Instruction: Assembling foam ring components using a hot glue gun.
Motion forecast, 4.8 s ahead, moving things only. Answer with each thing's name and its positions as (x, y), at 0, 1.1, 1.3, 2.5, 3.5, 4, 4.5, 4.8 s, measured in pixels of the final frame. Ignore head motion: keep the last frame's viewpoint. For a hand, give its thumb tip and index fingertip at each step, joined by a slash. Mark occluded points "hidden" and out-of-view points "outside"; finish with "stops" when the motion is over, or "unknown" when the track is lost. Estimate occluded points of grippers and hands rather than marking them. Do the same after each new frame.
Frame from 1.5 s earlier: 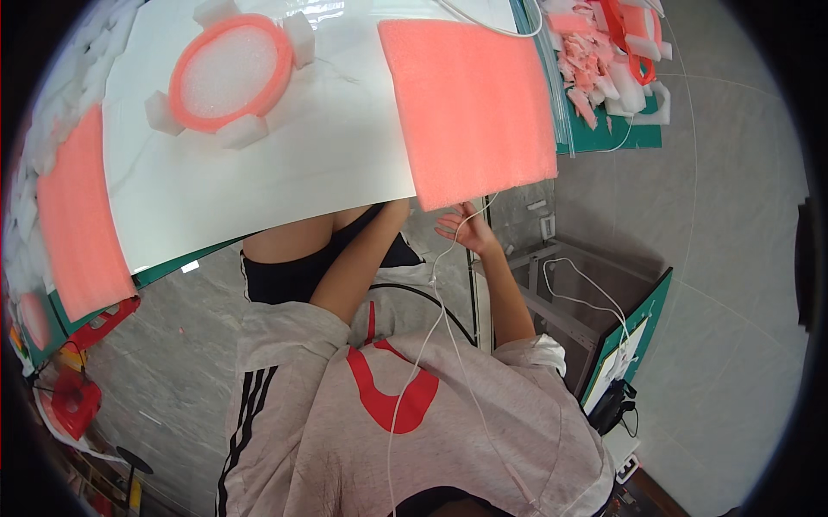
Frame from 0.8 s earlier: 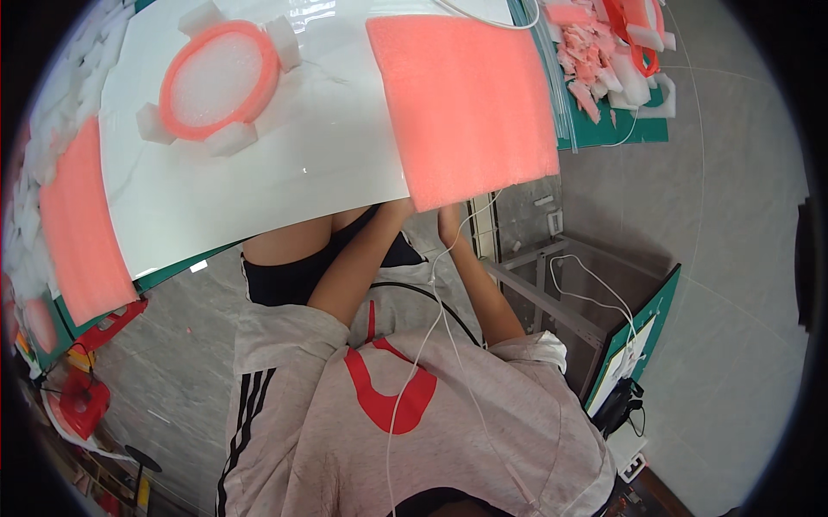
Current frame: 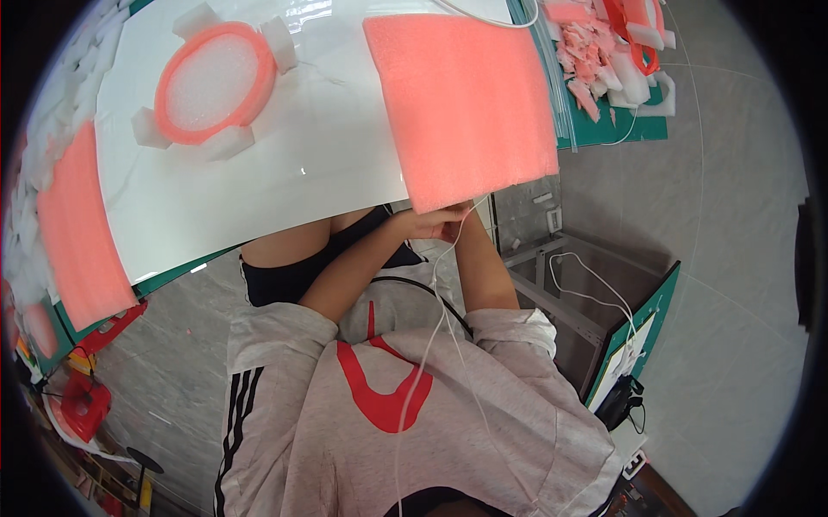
left hand: (465, 211)/(470, 211) (446, 177)/(459, 177) (449, 189)/(463, 188) (434, 169)/(455, 167) (429, 200)/(425, 181) (429, 202)/(427, 180) (430, 208)/(430, 183) (433, 213)/(430, 188)

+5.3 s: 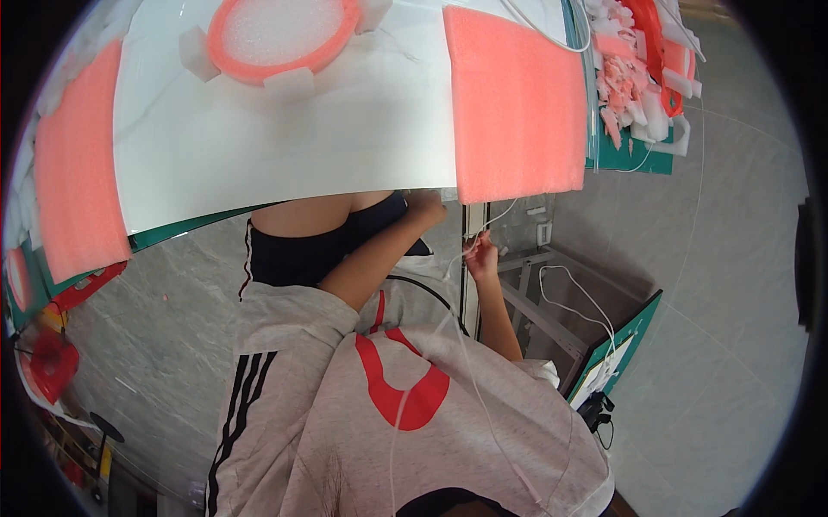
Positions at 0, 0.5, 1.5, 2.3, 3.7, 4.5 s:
left hand: (441, 213)/(437, 183) (446, 211)/(434, 202) (461, 200)/(456, 200) (458, 182)/(456, 182) (453, 168)/(455, 168) (452, 193)/(452, 187)
right hand: (485, 231)/(482, 237) (476, 236)/(471, 249) (448, 213)/(442, 217) (543, 246)/(535, 236) (491, 203)/(489, 187) (472, 228)/(467, 224)

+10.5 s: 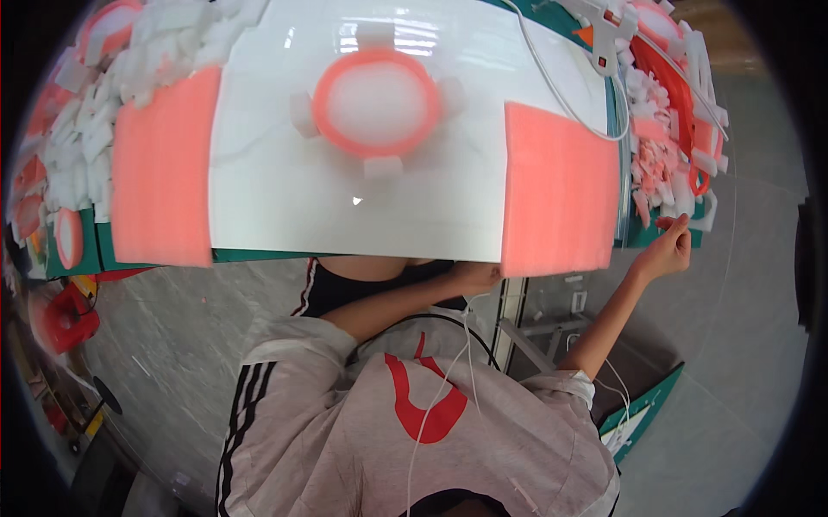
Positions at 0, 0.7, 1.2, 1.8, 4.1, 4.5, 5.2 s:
pink foam ring with white center: (69, 238) (69, 238) (69, 238) (69, 238) (71, 234) (35, 282) (445, 186)
left hand: (506, 268)/(505, 262) (388, 294)/(398, 279) (394, 287)/(398, 277) (369, 237)/(377, 241) (96, 231)/(74, 239) (57, 274)/(46, 290) (388, 228)/(411, 121)
right hand: (687, 214)/(664, 223) (671, 190)/(678, 179) (665, 185)/(672, 173) (662, 200)/(676, 174) (556, 192)/(548, 177) (548, 186)/(541, 173) (515, 209)/(501, 166)

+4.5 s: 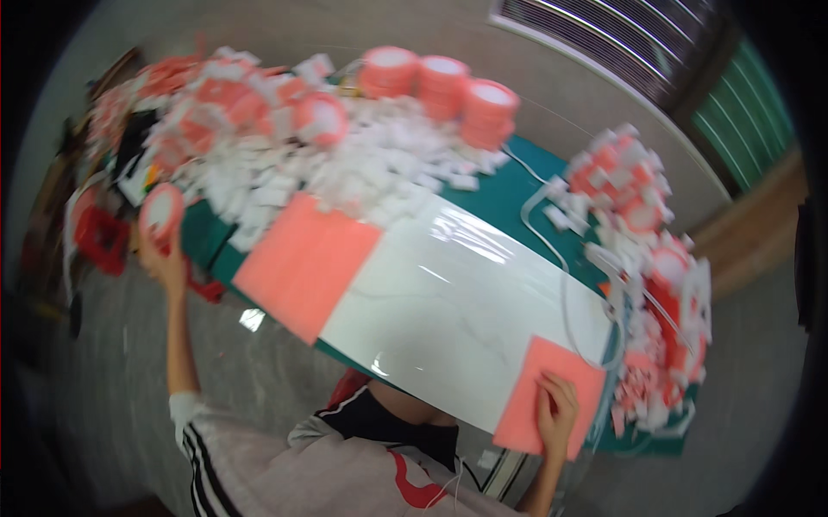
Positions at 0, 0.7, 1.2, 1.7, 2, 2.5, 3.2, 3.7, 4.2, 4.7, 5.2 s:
pink foam ring with white center: (162, 213) (477, 374) (481, 328) (480, 326) (470, 327) (487, 261) (492, 259) (492, 269) (492, 268) (491, 265) (493, 260)
white hot glue gun: (618, 271) (618, 271) (618, 271) (618, 271) (613, 272) (615, 274) (604, 289) (578, 291) stops
left hand: (173, 229)/(153, 224) (433, 385)/(474, 329) (455, 361)/(490, 311) (475, 326)/(507, 267) (467, 329)/(484, 296) (483, 270)/(488, 239) (485, 268)/(489, 245) (487, 281)/(499, 255) (486, 278)/(496, 254) stops
right hand: (543, 392)/(540, 382) (514, 399)/(515, 371) (508, 333)/(511, 306) (606, 303)/(612, 322) (612, 305)/(632, 308) (608, 296)/(623, 294) (590, 294)/(610, 294) (572, 303)/(595, 299) (575, 304)/(596, 298) (573, 306)/(592, 302) (578, 303)/(599, 298)

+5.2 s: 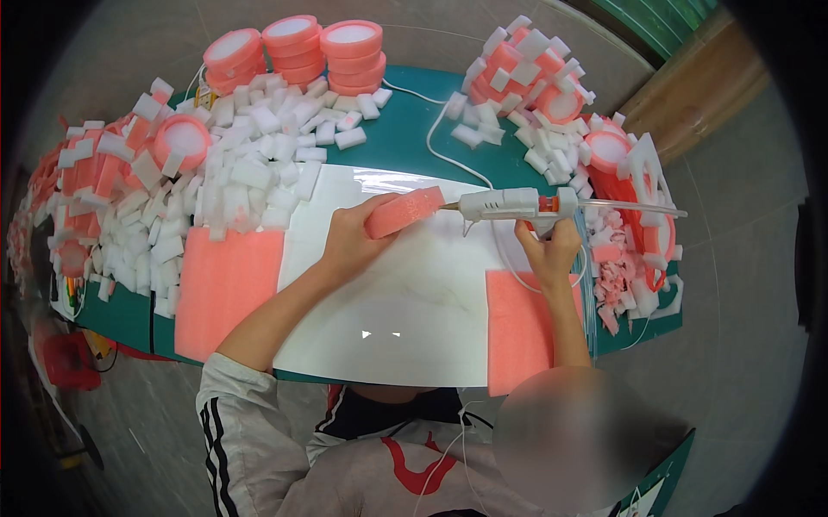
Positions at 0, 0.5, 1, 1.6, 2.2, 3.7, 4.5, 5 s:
pink foam ring with white center: (404, 212) (402, 192) (408, 191) (415, 187) (407, 203) (398, 184) (381, 184) hidden
white hot glue gun: (517, 206) (549, 161) (553, 164) hidden hidden hidden hidden (482, 144)
small white foam block: hidden hidden hidden hidden hidden (186, 147) (421, 140) (398, 163)
left hand: (401, 227)/(399, 198) (402, 208)/(393, 184) (410, 200)/(401, 186) (414, 192)/(408, 186) (408, 196)/(404, 186) (399, 194)/(394, 182) (381, 203)/(371, 173) unknown
right hand: (518, 221)/(539, 209) (552, 190)/(565, 182) (559, 194)/(574, 189) (168, 222)/(142, 217) (165, 227)/(160, 223) (220, 144)/(186, 142) (430, 161)/(440, 126) (413, 185)/(400, 149)

